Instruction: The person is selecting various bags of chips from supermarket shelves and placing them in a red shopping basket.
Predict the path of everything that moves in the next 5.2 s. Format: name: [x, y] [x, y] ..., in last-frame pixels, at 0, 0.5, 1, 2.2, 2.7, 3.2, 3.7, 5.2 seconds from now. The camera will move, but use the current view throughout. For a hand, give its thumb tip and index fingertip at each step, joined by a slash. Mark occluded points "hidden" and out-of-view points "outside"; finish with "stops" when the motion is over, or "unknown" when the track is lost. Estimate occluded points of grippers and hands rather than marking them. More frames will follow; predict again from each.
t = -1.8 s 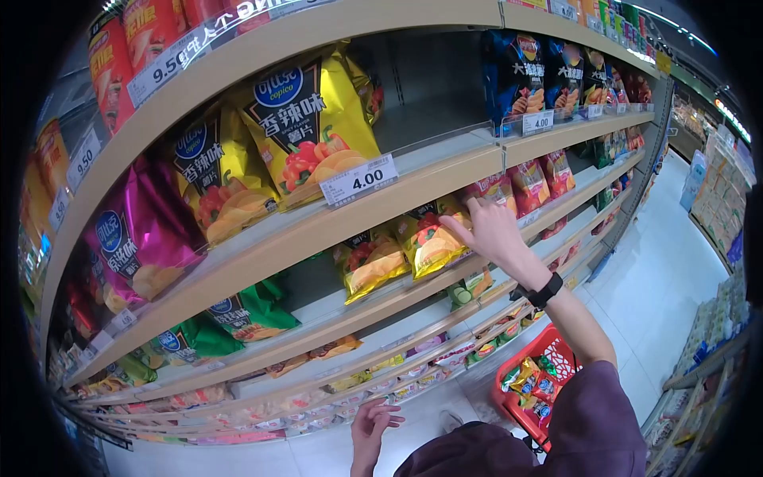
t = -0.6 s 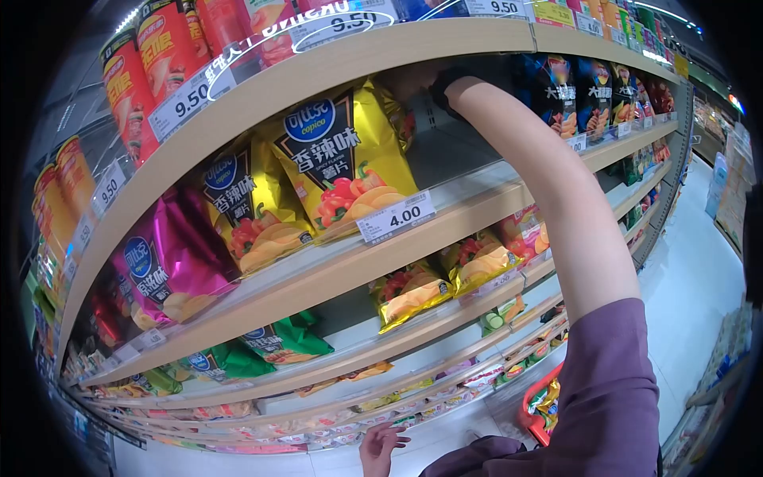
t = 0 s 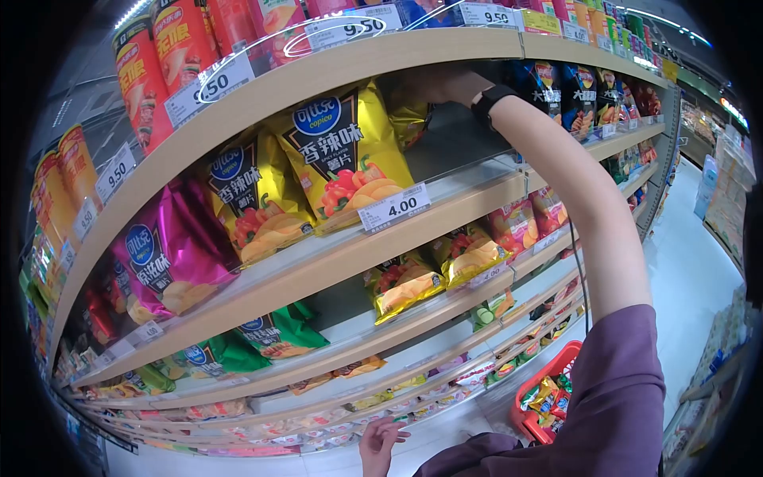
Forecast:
yellow Copico spicy chip bag: [409, 119] [441, 126] [475, 125] [359, 472] [345, 469] [342, 473] outside [362, 456]
left hand: [393, 430]/[392, 420] [400, 444]/[399, 433] [394, 463]/[394, 453] outside outside/[329, 475] outside outside outside
right hand: [403, 90]/[398, 65] [457, 97]/[453, 90] [521, 76]/[523, 71] [356, 444]/[366, 438] [374, 460]/[379, 453] [385, 471]/[386, 462] [394, 471]/[395, 464] [396, 460]/[399, 458]

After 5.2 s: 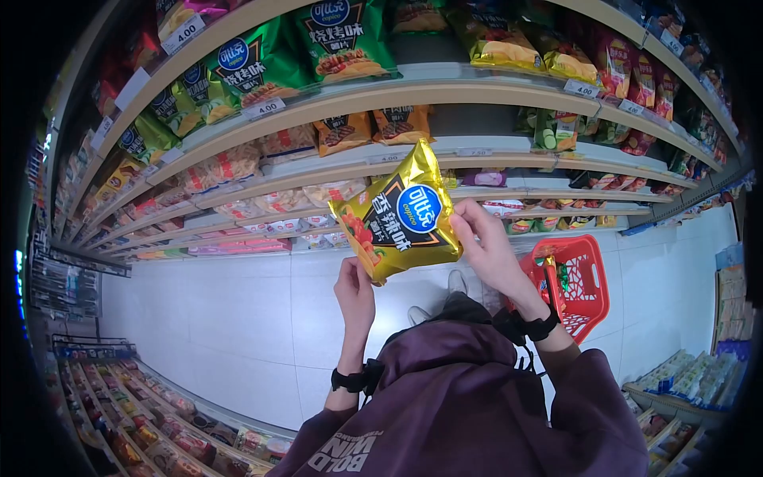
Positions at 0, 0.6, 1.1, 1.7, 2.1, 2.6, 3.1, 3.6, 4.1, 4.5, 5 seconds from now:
yellow Copico spicy chip bag: [397, 219] [389, 205] [392, 205] [402, 221] [408, 221] [411, 228] [417, 222] [421, 256] [412, 256] [413, 252] [434, 209]
left hand: [362, 261]/[368, 263] [334, 242]/[343, 245] [334, 247]/[339, 250] [328, 220]/[336, 223] [326, 215]/[341, 221] [333, 224]/[346, 232] [319, 234]/[324, 229] [434, 272]/[414, 230] [418, 275]/[402, 236] [419, 269]/[403, 231] [444, 229]/[425, 194]
right hand: [453, 220]/[455, 223] [460, 213]/[459, 217] [467, 202]/[463, 209] [467, 196]/[467, 209] [479, 201]/[481, 210] [480, 168]/[469, 176] [476, 174]/[473, 178] [427, 215]/[434, 201] [446, 214]/[450, 209] [467, 210]/[468, 208] [491, 206]/[501, 164]

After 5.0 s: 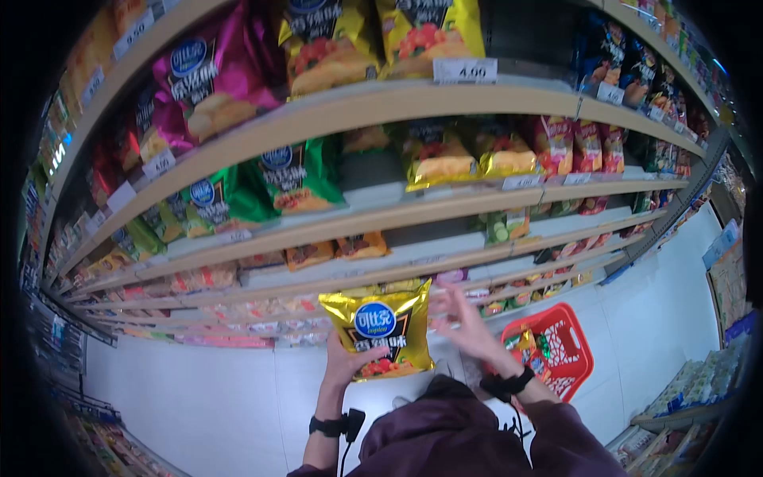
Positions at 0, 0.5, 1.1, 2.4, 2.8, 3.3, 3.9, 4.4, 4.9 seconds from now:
yellow Copico spicy chip bag: [379, 332] [558, 141] [551, 27] [499, 18] [491, 21] [476, 29] [468, 24] [482, 22] [483, 20]
left hand: [388, 350]/[372, 318] [489, 237]/[455, 166] [386, 116]/[380, 80] [366, 117]/[353, 75] [366, 116]/[353, 75] [370, 109]/[354, 72] [372, 110]/[356, 71] [373, 113]/[359, 71] [407, 181]/[399, 152]
right hand: [429, 325]/[439, 283] [559, 189]/[578, 135] [561, 16]/[543, 26] [490, 8]/outside [494, 10]/outside [488, 41]/[477, 35] [486, 33]/[481, 30] [498, 22]/[492, 18] [540, 129]/[541, 113]

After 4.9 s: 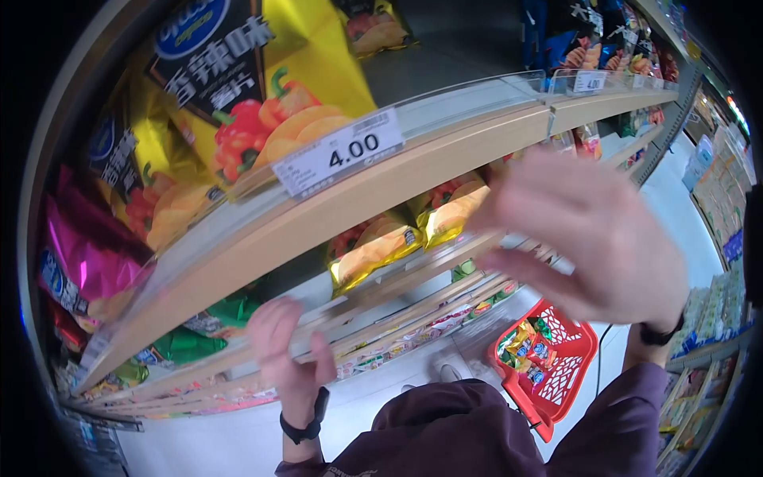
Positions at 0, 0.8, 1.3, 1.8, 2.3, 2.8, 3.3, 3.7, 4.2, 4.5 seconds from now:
yellow Copico spicy chip bag: [372, 248] [358, 258] [356, 309] [388, 346] [547, 87] [456, 11] [421, 21] [410, 22] [404, 23] [397, 10]
left hand: [318, 329]/[292, 305] [323, 248]/[327, 236] [352, 340]/[341, 308] [402, 382]/[362, 333] [376, 375]/[366, 358] [269, 355]/[251, 345] [254, 317]/[200, 287] [248, 295]/[189, 252] [241, 292]/[185, 251] [249, 290]/[186, 250]
right hand: [493, 267]/[494, 235] [395, 287]/[392, 233] [389, 348]/[395, 259] [402, 386]/[399, 323] [615, 83]/[571, 71] outside outside [402, 1]/outside [411, 22]/[414, 2] [394, 3]/outside

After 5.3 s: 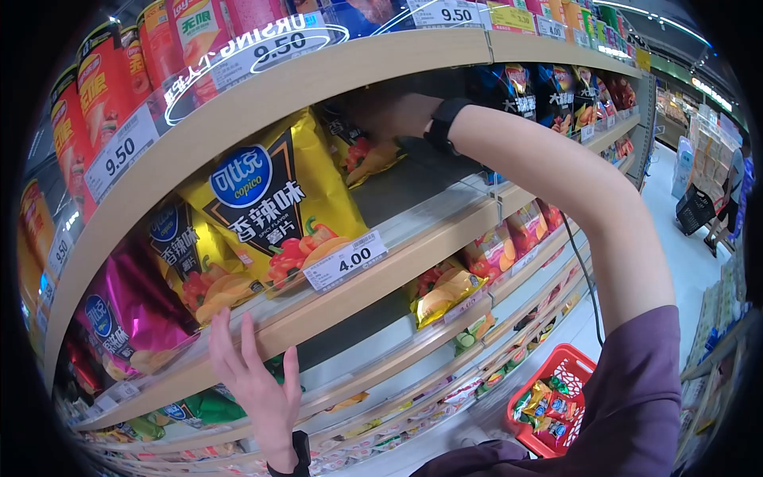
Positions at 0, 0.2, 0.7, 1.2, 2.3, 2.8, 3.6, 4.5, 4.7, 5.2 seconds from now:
yellow Copico spicy chip bag: [444, 291] [444, 291] [444, 291] [444, 291] [437, 288] [418, 288] [392, 392] [352, 427] [356, 433] [420, 371]
left hand: [281, 352]/[246, 316] [279, 351]/[246, 316] [280, 348]/[245, 314] [280, 346]/[246, 313] [415, 279]/[418, 278] [390, 288]/[394, 285] [403, 422]/[377, 394] [370, 456]/[334, 428] [367, 463]/[339, 433] [357, 449]/[349, 433]
right hand: [366, 127]/[336, 97] [371, 131]/[320, 97] [366, 159]/[320, 109] [412, 162]/[402, 135] [473, 300]/[481, 279] [465, 292]/[467, 270] [400, 415]/[401, 368] [377, 452]/[373, 402] [373, 465]/[362, 417] [423, 423]/[433, 360]

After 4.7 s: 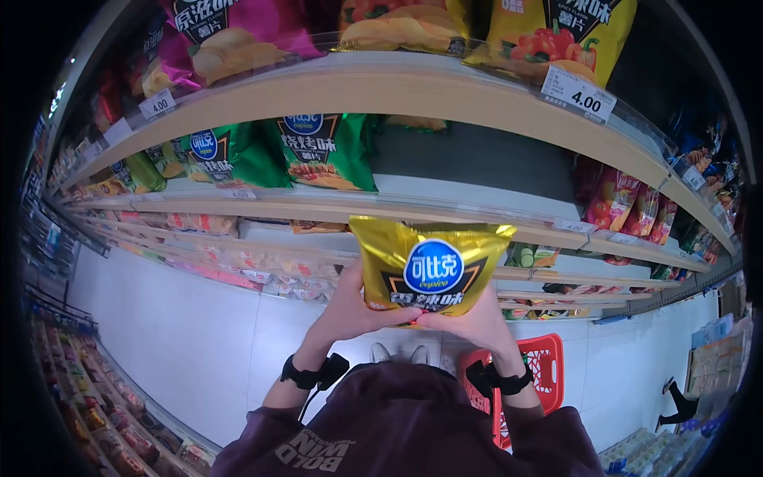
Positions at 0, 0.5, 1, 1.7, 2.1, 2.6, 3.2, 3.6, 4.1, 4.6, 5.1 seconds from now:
yellow Copico spicy chip bag: [429, 272] [554, 248] [681, 122] [632, 65] [629, 62] [621, 52] [618, 57] [633, 64] [632, 65] [632, 68] [623, 59]
yellow Copico spicy chip bag: [554, 33] [554, 33] [554, 33] [554, 33] [575, 18] [548, 15] [546, 12] [576, 21] [558, 15] outside [534, 9]
left hand: [414, 316]/[402, 262] [410, 292]/[413, 269] [401, 261]/[407, 253] [463, 219]/[473, 170] [588, 33]/outside outside outside [580, 25]/outside [613, 64]/[631, 29] [629, 84]/[620, 50] [598, 66]/[593, 53]
right hand: [421, 322]/[441, 258] [520, 303]/[556, 248] [710, 126]/[689, 116] [635, 53]/[629, 49] [628, 57]/[622, 47] [624, 56]/[641, 32] [626, 84]/[623, 12] [629, 79]/[620, 12] [615, 50]/[608, 13] [631, 68]/[618, 27] [615, 62]/[607, 10]

